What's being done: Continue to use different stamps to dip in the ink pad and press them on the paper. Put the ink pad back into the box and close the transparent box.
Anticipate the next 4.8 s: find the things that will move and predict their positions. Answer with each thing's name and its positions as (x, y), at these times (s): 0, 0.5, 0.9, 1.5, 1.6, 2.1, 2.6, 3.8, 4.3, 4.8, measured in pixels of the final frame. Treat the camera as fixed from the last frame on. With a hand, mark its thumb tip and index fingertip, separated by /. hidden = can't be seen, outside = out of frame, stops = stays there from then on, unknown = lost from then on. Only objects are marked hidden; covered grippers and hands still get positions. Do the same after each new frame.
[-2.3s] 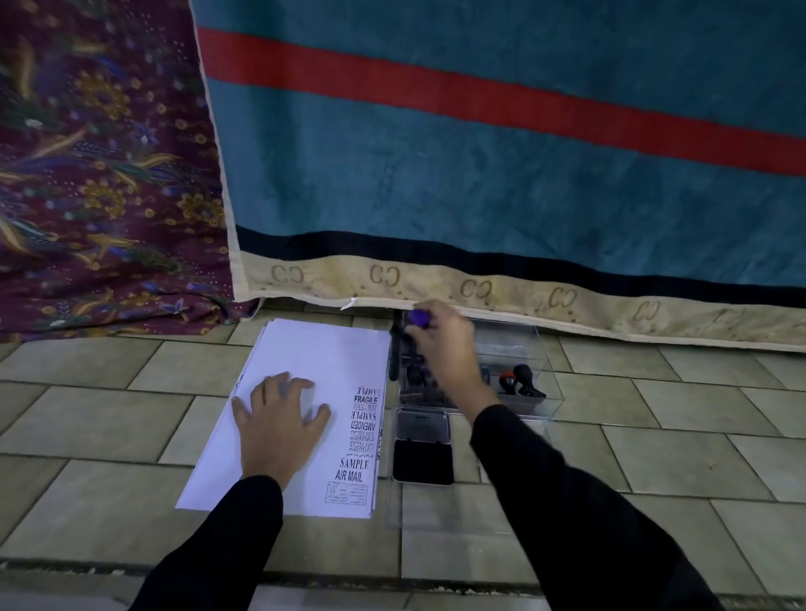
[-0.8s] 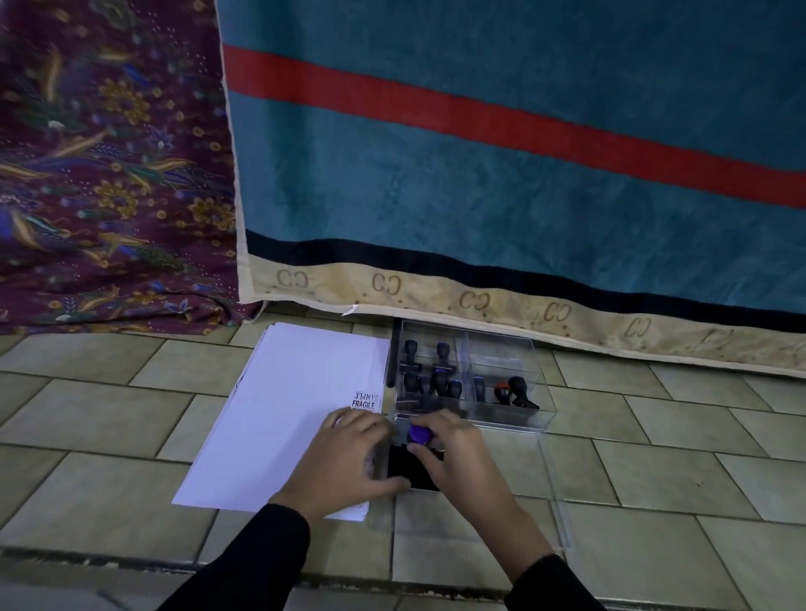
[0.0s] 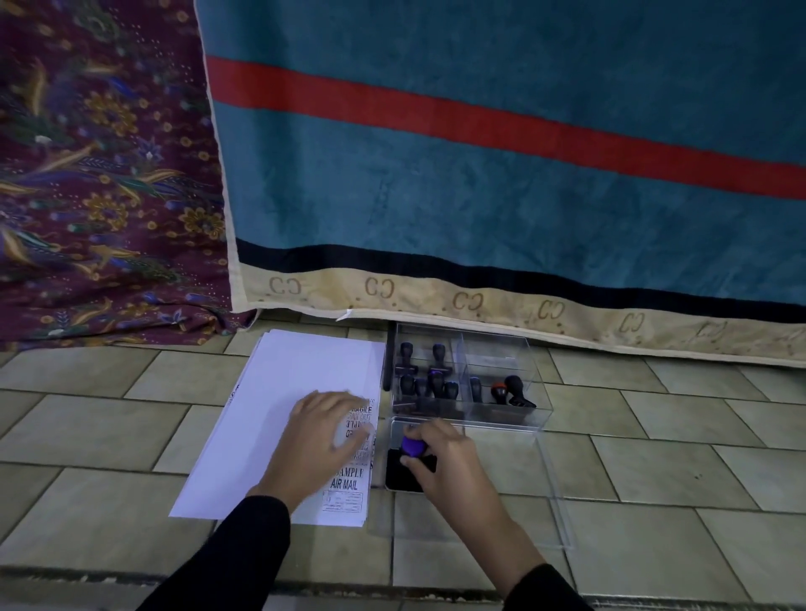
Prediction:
purple-handled rubber stamp: (413, 450) (384, 378) (365, 375) (362, 383) (362, 380) (361, 383) (382, 351) (429, 353) stops
left hand: (373, 427)/(370, 401) (314, 413)/(306, 383) (315, 412)/(306, 384) (314, 412)/(306, 383) (314, 412)/(305, 383) (316, 414)/(305, 387) (315, 412)/(304, 388) (313, 396)/(302, 384) (418, 495)/(389, 401) (420, 493)/(390, 403)
right hand: (403, 458)/(402, 436) (382, 382)/(383, 355) (363, 375)/(360, 357) (362, 383)/(360, 369) (363, 378)/(361, 367) (363, 386)/(359, 370) (378, 357)/(382, 339) (456, 350)/(457, 348) (435, 426)/(444, 431) (443, 451)/(433, 439)

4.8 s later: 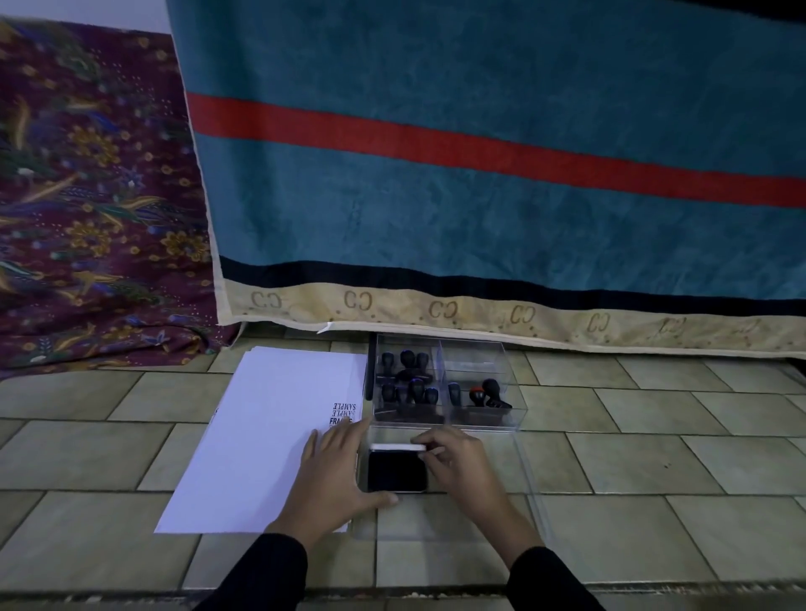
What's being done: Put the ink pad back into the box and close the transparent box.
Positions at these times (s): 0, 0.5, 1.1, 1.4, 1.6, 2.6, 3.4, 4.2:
Artline ink pad with white lid: (397, 469) (397, 471) (394, 472) (396, 471) (433, 381) (464, 368) (474, 373) (474, 373)
left hand: (401, 495)/(370, 411) (311, 407)/(307, 401) (293, 427)/(283, 411) (293, 427)/(283, 412) (293, 428)/(283, 413) (293, 429)/(284, 411) (368, 472)/(356, 478) (371, 366)/(365, 357)
right hand: (423, 453)/(413, 443) (421, 482)/(411, 462) (399, 486)/(389, 451) (406, 484)/(388, 451) (437, 399)/(433, 369) (472, 380)/(468, 369) (527, 468)/(541, 465) (526, 373)/(506, 363)

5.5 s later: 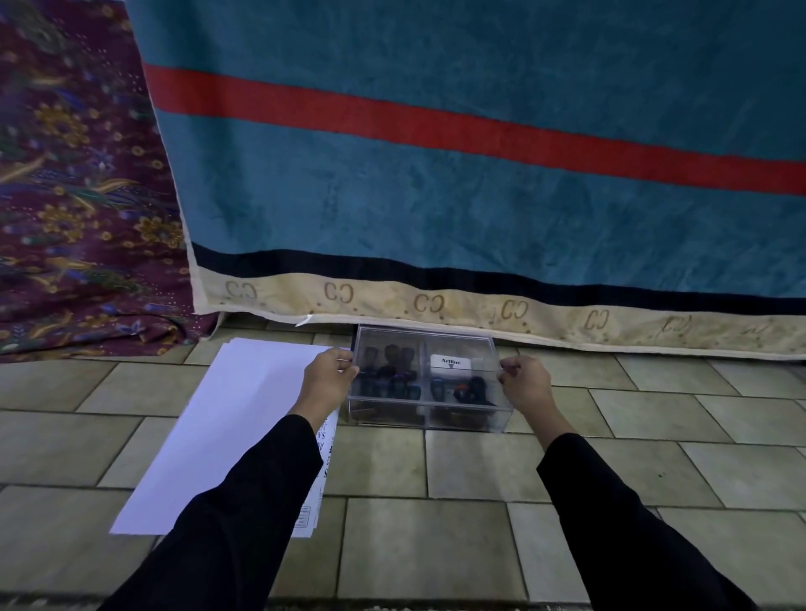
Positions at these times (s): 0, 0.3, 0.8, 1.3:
transparent plastic box with lid: (427, 380) (428, 393) (428, 401) (429, 432)
left hand: (354, 367)/(351, 356) (353, 386)/(349, 376) (352, 395)/(348, 385) (346, 430)/(344, 415)
right hand: (504, 374)/(502, 367) (509, 388)/(505, 386) (511, 392)/(512, 395) (507, 425)/(514, 429)

